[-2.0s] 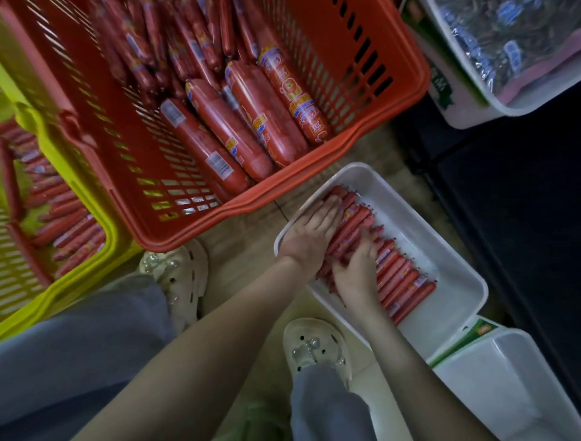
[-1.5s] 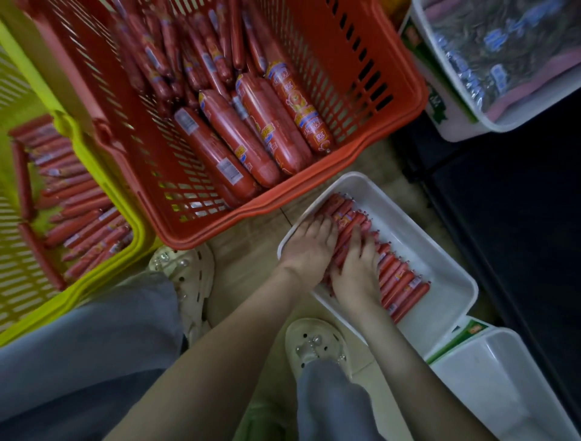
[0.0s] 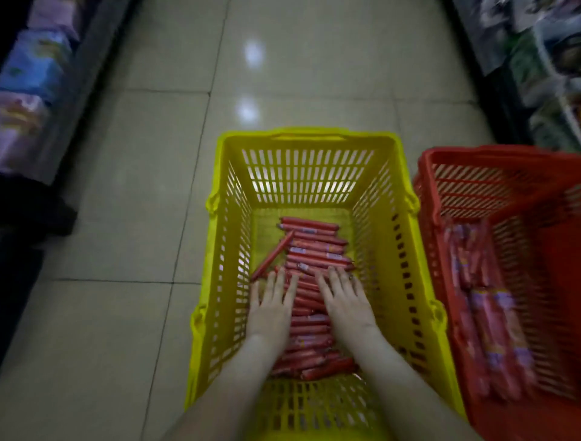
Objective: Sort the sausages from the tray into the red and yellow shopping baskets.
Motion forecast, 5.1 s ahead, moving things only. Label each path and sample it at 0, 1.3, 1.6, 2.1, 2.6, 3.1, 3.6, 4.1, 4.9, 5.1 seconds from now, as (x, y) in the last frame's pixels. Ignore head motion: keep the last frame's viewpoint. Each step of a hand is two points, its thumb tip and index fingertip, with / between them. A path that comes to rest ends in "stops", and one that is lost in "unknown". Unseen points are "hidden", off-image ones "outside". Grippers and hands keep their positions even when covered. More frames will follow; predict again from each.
bunch of thin red sausages: (300, 305) (437, 280) hidden hidden hidden hidden hidden hidden outside outside
left hand: (287, 316)/(291, 268) (404, 334)/(380, 307) unknown
right hand: (330, 308)/(320, 264) (517, 315)/outside unknown

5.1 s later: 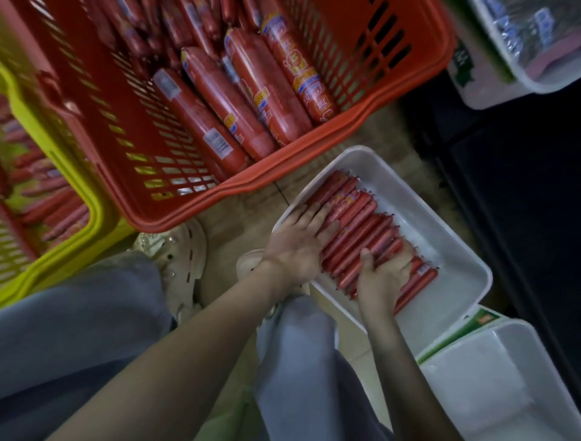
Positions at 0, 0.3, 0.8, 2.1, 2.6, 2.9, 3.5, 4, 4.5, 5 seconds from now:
bunch of thin red sausages: hidden hidden hidden hidden (1, 221) (76, 221) outside hidden hidden hidden
right hand: (364, 251)/(397, 238) (348, 246)/(382, 231) (380, 257)/(412, 238) unknown

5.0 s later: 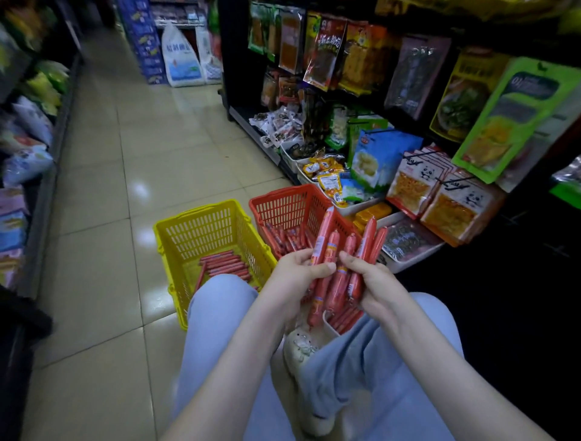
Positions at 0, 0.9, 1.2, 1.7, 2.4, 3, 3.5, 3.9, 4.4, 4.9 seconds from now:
bunch of thin red sausages: (343, 266) (389, 318) (378, 330) (381, 345) (385, 350) (388, 358) (385, 359) (385, 352) (394, 322) hidden
left hand: (335, 270)/(335, 257) (376, 304)/(377, 298) (366, 321)/(364, 316) (378, 339)/(372, 332) (386, 349)/(386, 349) (382, 355)/(383, 348) (379, 357)/(383, 337) (377, 348)/(379, 327) (367, 263)/(367, 250) (242, 214)/(241, 207)
right hand: (337, 258)/(333, 254) (392, 333)/(395, 329) (377, 346)/(386, 345) (384, 359)/(402, 354) (388, 354)/(401, 348) (386, 359)/(396, 345) (378, 359)/(395, 346) (382, 351)/(396, 336) (389, 271)/(390, 255) (279, 213)/(275, 194)

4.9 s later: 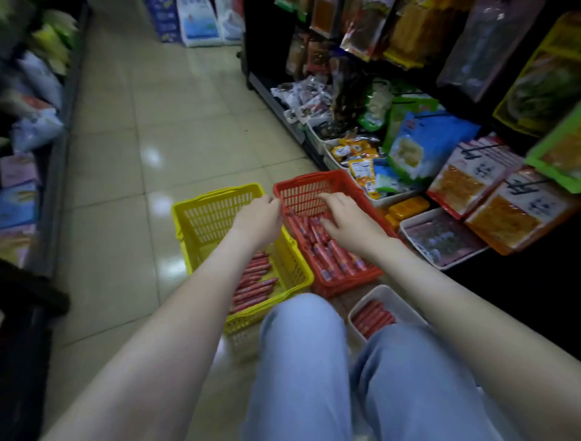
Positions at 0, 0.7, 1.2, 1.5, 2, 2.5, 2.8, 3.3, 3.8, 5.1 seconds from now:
bunch of thin red sausages: hidden (245, 270) (249, 282) (249, 280) (253, 279) (245, 267) (247, 221) (322, 198) (388, 247) (378, 261)
left hand: (278, 213)/(276, 203) (218, 278)/(211, 259) (217, 279)/(208, 270) (217, 274)/(208, 272) (218, 274)/(206, 273) (216, 275)/(207, 271) (223, 231)/(222, 225) (330, 241)/(296, 193) (372, 264)/(374, 235) (372, 275)/(363, 259)
right hand: (323, 218)/(319, 192) (258, 293)/(237, 271) (249, 288)/(240, 282) (255, 285)/(237, 270) (258, 281)/(245, 266) (248, 265)/(243, 262) (263, 232)/(261, 217) (297, 208)/(294, 202) (370, 254)/(361, 235) (365, 269)/(359, 257)

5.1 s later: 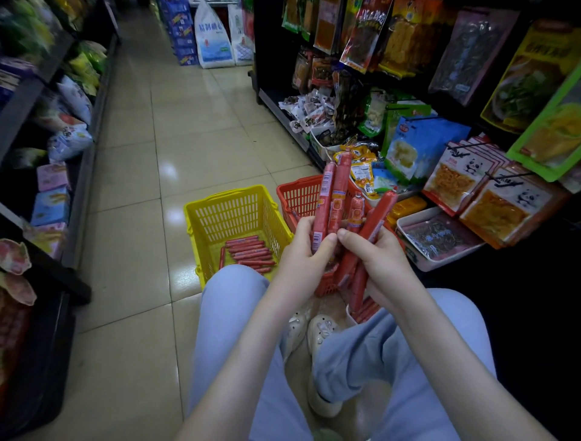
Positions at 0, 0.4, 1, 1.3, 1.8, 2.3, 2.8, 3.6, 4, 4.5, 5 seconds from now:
bunch of thin red sausages: (350, 227) (356, 232) (356, 236) (379, 204) (404, 257) (381, 306) (366, 302) (369, 303) (383, 324) (382, 318) (379, 315)
left hand: (339, 233)/(335, 223) (336, 242)/(343, 233) (350, 259)/(346, 229) (373, 231)/(374, 207) (384, 268)/(388, 260) (372, 308)/(375, 303) (356, 310)/(358, 300) (365, 311)/(366, 303) (381, 333)/(373, 321) (370, 316)/(378, 301) (376, 326)/(379, 301)
right hand: (338, 233)/(333, 223) (361, 216)/(351, 208) (355, 223)/(350, 210) (366, 205)/(365, 196) (405, 265)/(404, 262) (377, 321)/(381, 318) (375, 316)/(383, 300) (376, 311)/(385, 305) (392, 327)/(391, 328) (381, 331)/(398, 325) (373, 328)/(392, 310)

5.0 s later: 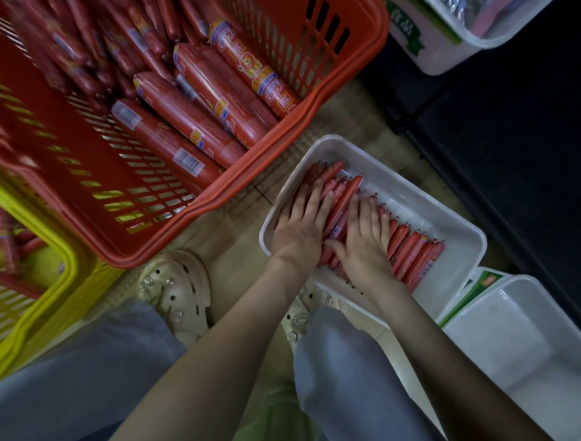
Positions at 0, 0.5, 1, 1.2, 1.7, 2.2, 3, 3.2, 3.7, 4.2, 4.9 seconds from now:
bunch of thin red sausages: (332, 209) (331, 213) (329, 214) (329, 216) (284, 338) hidden hidden hidden hidden hidden hidden
bunch of thin red sausages: (67, 270) (67, 270) (67, 270) (67, 270) (67, 270) (67, 270) (96, 262) (101, 260) (85, 230) hidden hidden
left hand: (329, 234)/(329, 182) (334, 235)/(328, 191) (336, 233)/(332, 189) (335, 227)/(331, 185) (201, 169)/(201, 84) outside outside outside outside unknown
right hand: (324, 240)/(358, 193) (324, 253)/(352, 187) (331, 248)/(347, 190) (335, 241)/(348, 188) (263, 156)/(251, 63) outside (87, 257)/(43, 253) (109, 261)/(48, 264) (73, 227)/(55, 219) unknown

